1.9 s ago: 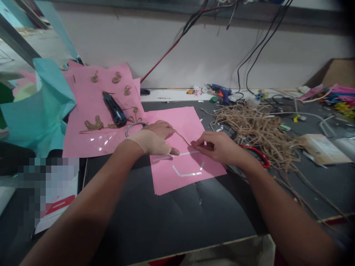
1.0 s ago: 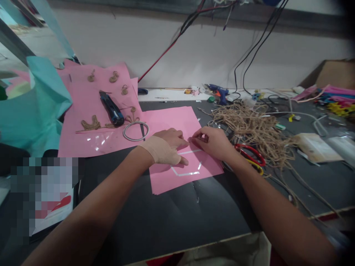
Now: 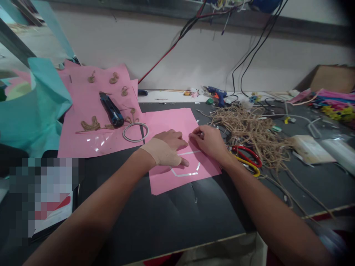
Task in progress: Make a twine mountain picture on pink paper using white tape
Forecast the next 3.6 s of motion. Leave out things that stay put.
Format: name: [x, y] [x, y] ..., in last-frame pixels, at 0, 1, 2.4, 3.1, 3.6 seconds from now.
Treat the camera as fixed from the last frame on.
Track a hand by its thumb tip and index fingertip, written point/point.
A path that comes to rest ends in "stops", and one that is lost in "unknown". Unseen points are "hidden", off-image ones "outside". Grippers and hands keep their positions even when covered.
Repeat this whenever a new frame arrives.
strand of jute twine: [189, 139] [192, 136] [175, 142] [165, 136] [166, 137]
pink paper with white tape lines: [180, 152] [179, 149] [170, 147] [167, 148] [166, 147]
left hand: [188, 164]/[186, 150] [192, 166]/[187, 148] [173, 199]/[173, 179] [191, 166]/[189, 147] [193, 171]/[193, 149]
right hand: [192, 134]/[193, 135] [201, 139]/[198, 140] [197, 139]/[195, 142] [197, 150]/[194, 150] [203, 153]/[197, 150]

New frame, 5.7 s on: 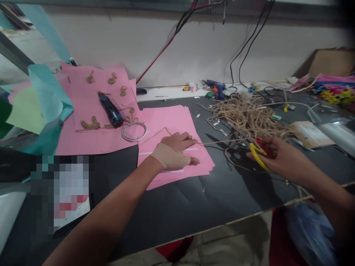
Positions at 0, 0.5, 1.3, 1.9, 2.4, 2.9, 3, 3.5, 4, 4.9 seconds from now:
red and yellow handled scissors: hidden hidden [241, 152] [246, 180] [235, 188] [229, 182] [229, 182] [230, 176] [210, 171] [209, 170]
left hand: [199, 162]/[199, 143] [200, 162]/[198, 144] [199, 161]/[198, 144] [199, 161]/[197, 145] [200, 161]/[197, 143] [199, 161]/[198, 144] [199, 160]/[198, 144] [199, 160]/[199, 144] [197, 158]/[197, 145] [196, 154]/[195, 144]

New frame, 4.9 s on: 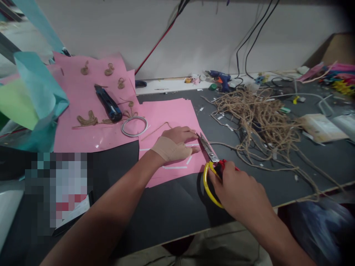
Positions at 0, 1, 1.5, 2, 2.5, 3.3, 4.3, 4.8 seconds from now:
red and yellow handled scissors: [214, 166] [217, 165] [218, 166] [215, 162] [215, 159] [232, 154] [236, 150] [236, 150]
strand of jute twine: [169, 126] [170, 126] [170, 126] [170, 126] [170, 126] [171, 127] [176, 132] [175, 128]
left hand: [199, 149]/[198, 139] [200, 149]/[199, 138] [200, 148]/[199, 138] [200, 149]/[199, 139] [200, 148]/[198, 139] [201, 150]/[201, 140] [162, 156]/[157, 149] [169, 159]/[167, 154]
right hand: [212, 171]/[223, 177] [217, 170]/[225, 176] [203, 178]/[222, 174] [200, 175]/[221, 171] [214, 162]/[224, 168] [232, 160]/[241, 159] [200, 162]/[192, 158] [182, 131]/[179, 131]

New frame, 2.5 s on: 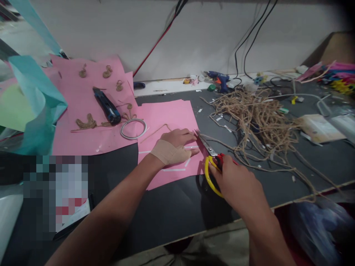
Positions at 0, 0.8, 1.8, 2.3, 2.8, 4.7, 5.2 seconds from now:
red and yellow handled scissors: [214, 160] [230, 155] [235, 152] stops
strand of jute twine: [169, 128] [169, 129] [175, 135] [174, 130] [172, 130] [179, 135] [179, 135]
left hand: [198, 150]/[197, 141] [200, 152]/[200, 142] [161, 159]/[156, 151] [167, 162]/[166, 157] [168, 164]/[168, 160] [160, 161]/[158, 154] [160, 161]/[158, 154]
right hand: [213, 164]/[222, 169] [231, 161]/[240, 160] [198, 164]/[191, 160] [181, 134]/[177, 133] [180, 135]/[173, 134] unknown

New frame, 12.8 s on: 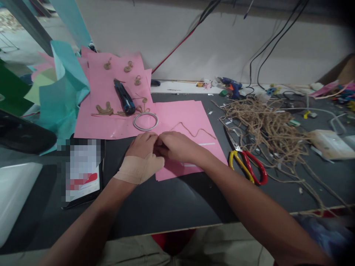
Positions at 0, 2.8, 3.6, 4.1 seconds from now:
left hand: [156, 156]/[161, 145] [167, 154]/[163, 141] stops

